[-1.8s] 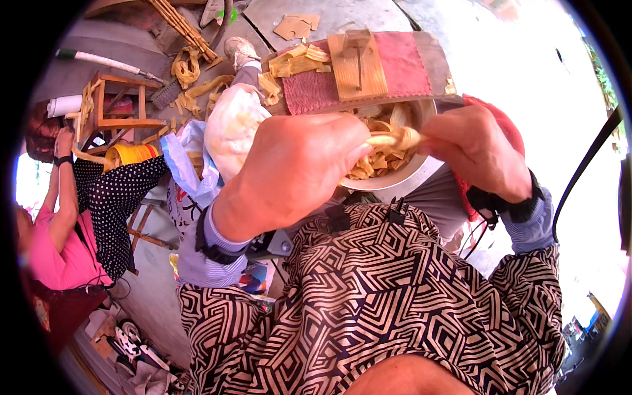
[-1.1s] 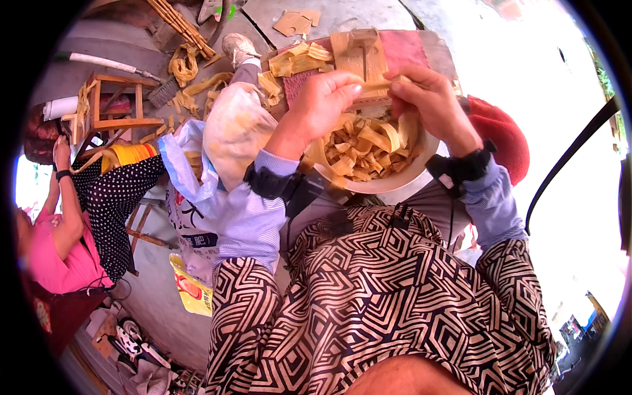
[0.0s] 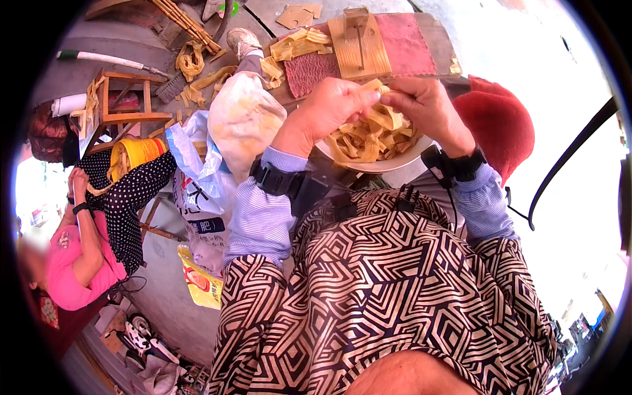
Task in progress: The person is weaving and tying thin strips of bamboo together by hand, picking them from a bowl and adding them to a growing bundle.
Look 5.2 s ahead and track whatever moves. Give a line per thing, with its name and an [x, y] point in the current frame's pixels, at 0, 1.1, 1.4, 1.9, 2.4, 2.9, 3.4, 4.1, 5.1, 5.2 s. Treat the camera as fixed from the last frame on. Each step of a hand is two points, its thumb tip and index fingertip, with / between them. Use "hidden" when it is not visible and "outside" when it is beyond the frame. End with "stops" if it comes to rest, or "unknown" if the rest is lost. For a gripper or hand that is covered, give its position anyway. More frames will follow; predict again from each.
pale yellow strip: [375, 93] [379, 147] [419, 125] [437, 89] [398, 116] [390, 118] [394, 132] [381, 112] [342, 52] [342, 56]
left hand: [373, 90]/[369, 106] [408, 150]/[412, 152] [417, 141]/[410, 150] [434, 113]/[439, 100] [384, 124]/[388, 125] [390, 125]/[394, 105] [382, 122]/[393, 135] [378, 123]/[373, 121] [342, 65]/[343, 66] [346, 67]/[350, 68]
right hand: [386, 97]/[390, 98] [393, 124]/[392, 106] [415, 94]/[420, 97] [426, 78]/[424, 79] [394, 114]/[401, 116] [386, 119]/[377, 117] [402, 96]/[400, 94] [395, 109]/[388, 100] [399, 73]/[390, 65] [397, 82]/[390, 80]

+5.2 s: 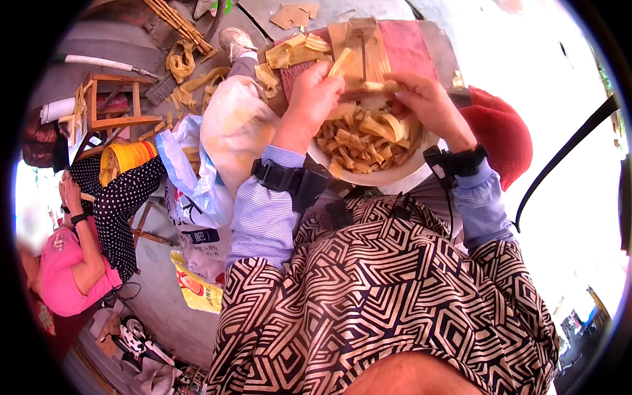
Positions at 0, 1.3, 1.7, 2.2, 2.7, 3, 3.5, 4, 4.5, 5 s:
pale yellow strip: [340, 63] [393, 115] [389, 122] [388, 122] [390, 122] [389, 117] [388, 119] [398, 134] [385, 142] [374, 140]
left hand: [343, 75]/[347, 76] [391, 123]/[400, 128] [380, 134]/[382, 131] [377, 127]/[381, 114] [393, 137]/[383, 126] [390, 120]/[377, 122] [381, 126]/[380, 112] [384, 146]/[389, 147] [368, 153]/[363, 149] [369, 134]/[385, 136]
right hand: [394, 91]/[387, 89] [387, 110]/[381, 103] [389, 123]/[395, 123] [383, 116]/[372, 133] [386, 119]/[375, 124] [389, 130]/[383, 127] [393, 130]/[392, 125] [409, 118]/[408, 112] [405, 147]/[405, 136] [391, 178]/[374, 165]

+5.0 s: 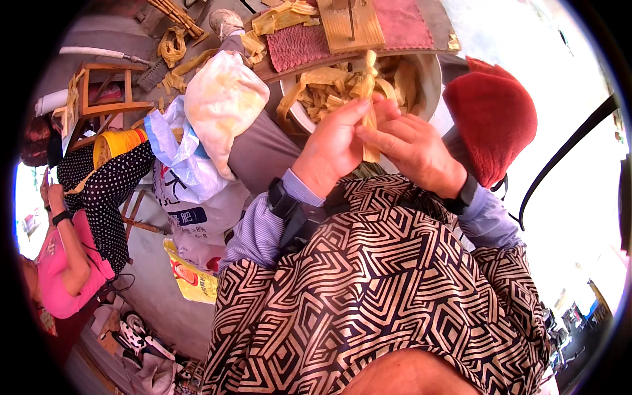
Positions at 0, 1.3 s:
left hand: [363, 99]/[381, 101] [372, 111]/[364, 110]
right hand: [389, 146]/[368, 128] [384, 110]/[383, 105]

